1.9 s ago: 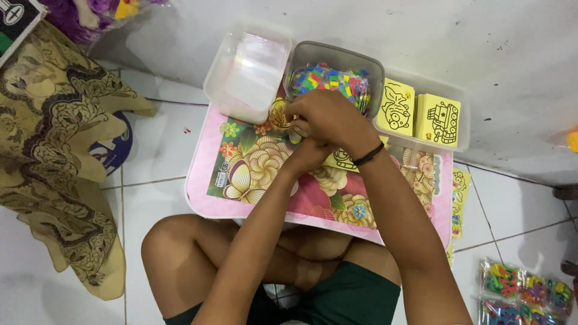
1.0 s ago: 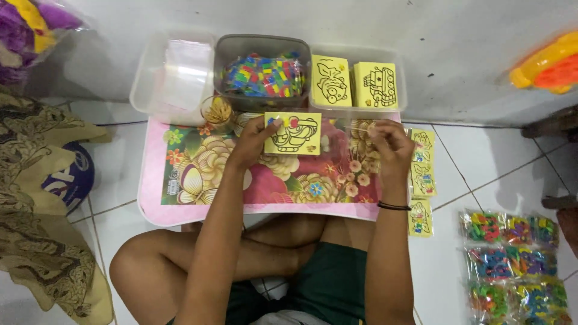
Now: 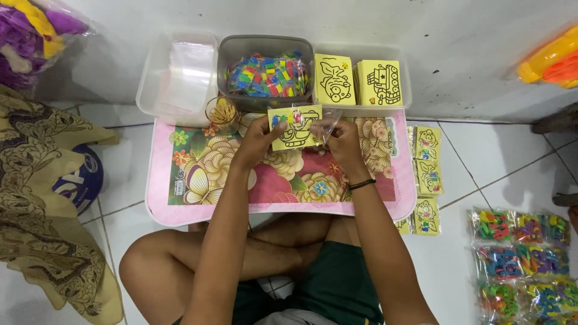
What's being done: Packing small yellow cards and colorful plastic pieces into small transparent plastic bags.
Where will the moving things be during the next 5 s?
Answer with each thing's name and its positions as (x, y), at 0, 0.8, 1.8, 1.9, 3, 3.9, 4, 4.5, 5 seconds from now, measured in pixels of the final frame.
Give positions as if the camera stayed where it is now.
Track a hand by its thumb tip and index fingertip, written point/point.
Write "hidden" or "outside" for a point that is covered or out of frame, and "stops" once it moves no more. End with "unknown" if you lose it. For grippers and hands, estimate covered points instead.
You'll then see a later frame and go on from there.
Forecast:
yellow car card in clear bag with colorful pieces: (296, 127) (295, 124) (313, 128) (309, 141) (307, 155) (304, 156) (305, 155) (306, 147) (307, 144)
left hand: (284, 123)/(287, 125) (286, 124)/(287, 122) (290, 130)/(295, 124) (291, 130)/(296, 123) (290, 132)/(297, 134) (282, 118)/(287, 121) (284, 123)/(285, 108) (290, 126)/(288, 112) (283, 120)/(288, 124)
right hand: (313, 125)/(315, 120) (354, 111)/(317, 114) (327, 121)/(353, 99) (322, 126)/(342, 94) (312, 134)/(312, 112) (301, 145)/(310, 102) (303, 140)/(309, 99) (313, 130)/(312, 119) (320, 124)/(322, 128)

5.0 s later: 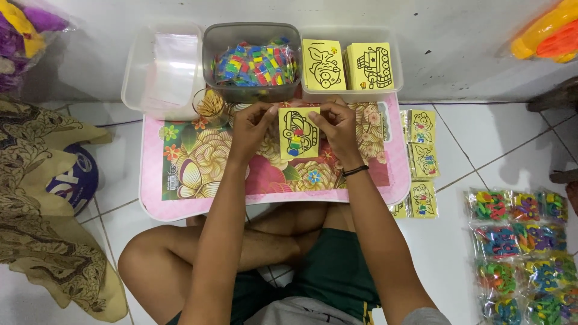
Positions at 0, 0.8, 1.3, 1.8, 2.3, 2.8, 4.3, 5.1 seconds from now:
yellow car card in clear bag with colorful pieces: (299, 133) (299, 133) (301, 131) (301, 132) (298, 126) (296, 123) (439, 167) (390, 199)
left hand: (274, 109)/(279, 113) (277, 109)/(278, 113) (269, 102)/(276, 119) (280, 114)/(274, 135) (283, 118)/(275, 132) (282, 113)/(275, 130) (262, 109)/(262, 122) (262, 113)/(264, 122)
right hand: (311, 112)/(313, 115) (311, 111)/(316, 117) (315, 107)/(320, 113) (314, 108)/(318, 114) (310, 112)/(314, 116) (309, 114)/(318, 111) (457, 166)/(461, 160) (395, 198)/(398, 190)

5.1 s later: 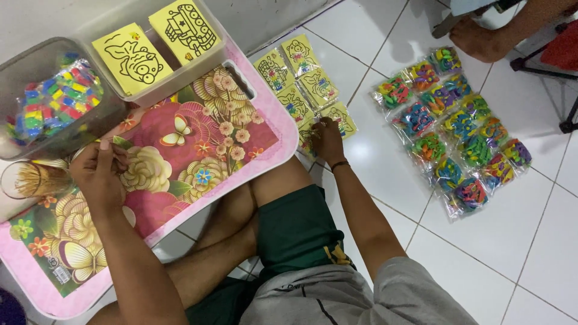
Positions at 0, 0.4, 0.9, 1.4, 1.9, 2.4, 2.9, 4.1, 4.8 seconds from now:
left hand: (105, 143)/(115, 150) (105, 143)/(117, 149) (106, 141)/(118, 150) (104, 141)/(118, 148) (105, 139)/(118, 147) (105, 139)/(118, 147) (102, 133)/(119, 143) (119, 141)/(110, 127) (90, 135)/(103, 146)
right hand: (315, 137)/(314, 127) (307, 143)/(310, 127) (323, 130)/(325, 114) (326, 129)/(323, 115) (309, 135)/(314, 127) (316, 133)/(316, 122) (269, 84)/(264, 80) outside outside

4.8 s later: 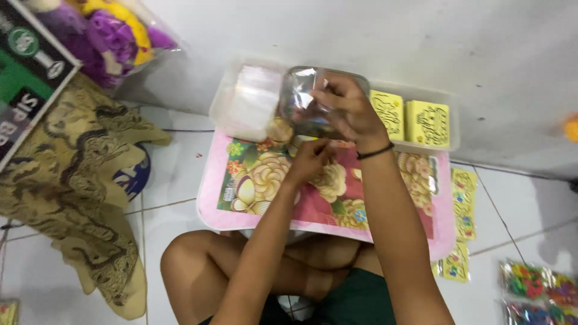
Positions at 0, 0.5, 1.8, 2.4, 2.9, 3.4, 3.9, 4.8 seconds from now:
small transparent plastic bag: (307, 97) (346, 178) (357, 168) (363, 161) (364, 162) (361, 160) (357, 159) (349, 180)
yellow card with tank drawing: (430, 124) (430, 124) (430, 124) (430, 124) (427, 121) (447, 113) (396, 152) (403, 150)
left hand: (335, 147)/(334, 159) (342, 173)/(340, 168) (348, 168)/(346, 170) (350, 159)/(343, 171) (348, 158)/(345, 171) (346, 157)/(345, 169) (345, 158)/(340, 169) (349, 175)/(344, 175)
right hand: (313, 92)/(315, 96) (374, 162)/(372, 164) (374, 162)/(377, 164) (426, 134)/(427, 139) (420, 133)/(431, 128) (451, 125)/(446, 137) (417, 156)/(420, 142) (397, 164)/(424, 147)

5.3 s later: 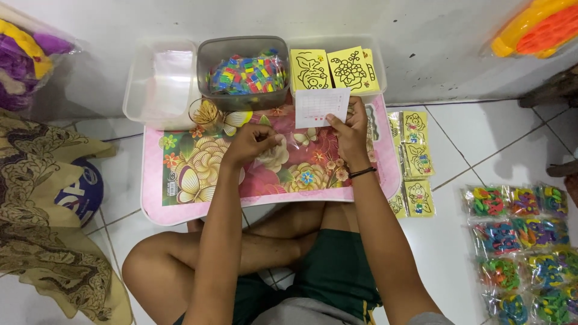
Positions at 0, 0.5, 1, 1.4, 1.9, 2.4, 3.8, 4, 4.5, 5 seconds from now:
small transparent plastic bag: (277, 150) (269, 157) (278, 152) (274, 139) (268, 128) (287, 123) (290, 130) (290, 128) (291, 126) (288, 123)
yellow card with tank drawing: (322, 107) (316, 117) (308, 126) (314, 123) (313, 126) (316, 124) (283, 130) (283, 128) (284, 125) (279, 123)
left hand: (280, 140)/(276, 148) (278, 137)/(274, 149) (277, 140)/(280, 141) (265, 121)/(281, 132) (230, 108)/(270, 117) (243, 106)/(270, 109) (276, 139)/(274, 120) (274, 137)/(274, 119) (273, 132)/(273, 114) (273, 131)/(270, 110)
right hand: (330, 112)/(342, 102) (325, 120)/(332, 100) (319, 125)/(319, 109) (316, 129)/(325, 111) (329, 129)/(326, 124) (316, 130)/(320, 118) (304, 136)/(307, 129) (306, 134)/(309, 131) (309, 131)/(313, 125) (312, 127)/(309, 122)

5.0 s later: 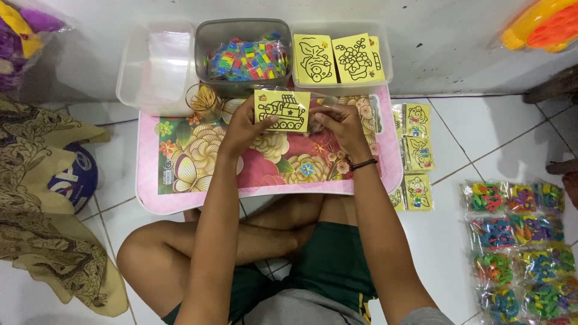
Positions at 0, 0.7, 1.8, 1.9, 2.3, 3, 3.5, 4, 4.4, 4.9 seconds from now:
small transparent plastic bag: (292, 112) (295, 109) (295, 105) (296, 105) (289, 104) (282, 109) (278, 103) (277, 105) (285, 108) (289, 118)
yellow card with tank drawing: (282, 111) (283, 107) (284, 105) (284, 104) (276, 104) (277, 109) (273, 103) (273, 105) (274, 107) (276, 118)
small packet of colorful pieces: hidden hidden hidden hidden hidden hidden hidden (228, 60) (290, 58) (343, 103)
left hand: (275, 120)/(273, 98) (277, 117)/(274, 97) (267, 103)/(269, 93) (268, 105)/(271, 94) (259, 101)/(263, 90) (262, 103)/(265, 94) (260, 100)/(267, 96) (260, 104)/(264, 92) (257, 105)/(262, 95) (257, 114)/(261, 109)
right hand: (317, 116)/(314, 111) (331, 105)/(328, 106) (336, 95)/(334, 101) (336, 94)/(334, 100) (347, 91)/(338, 93) (233, 66)/(225, 68) (233, 77)/(226, 65) (231, 66)/(216, 57) (290, 55)/(287, 50) (344, 103)/(356, 92)

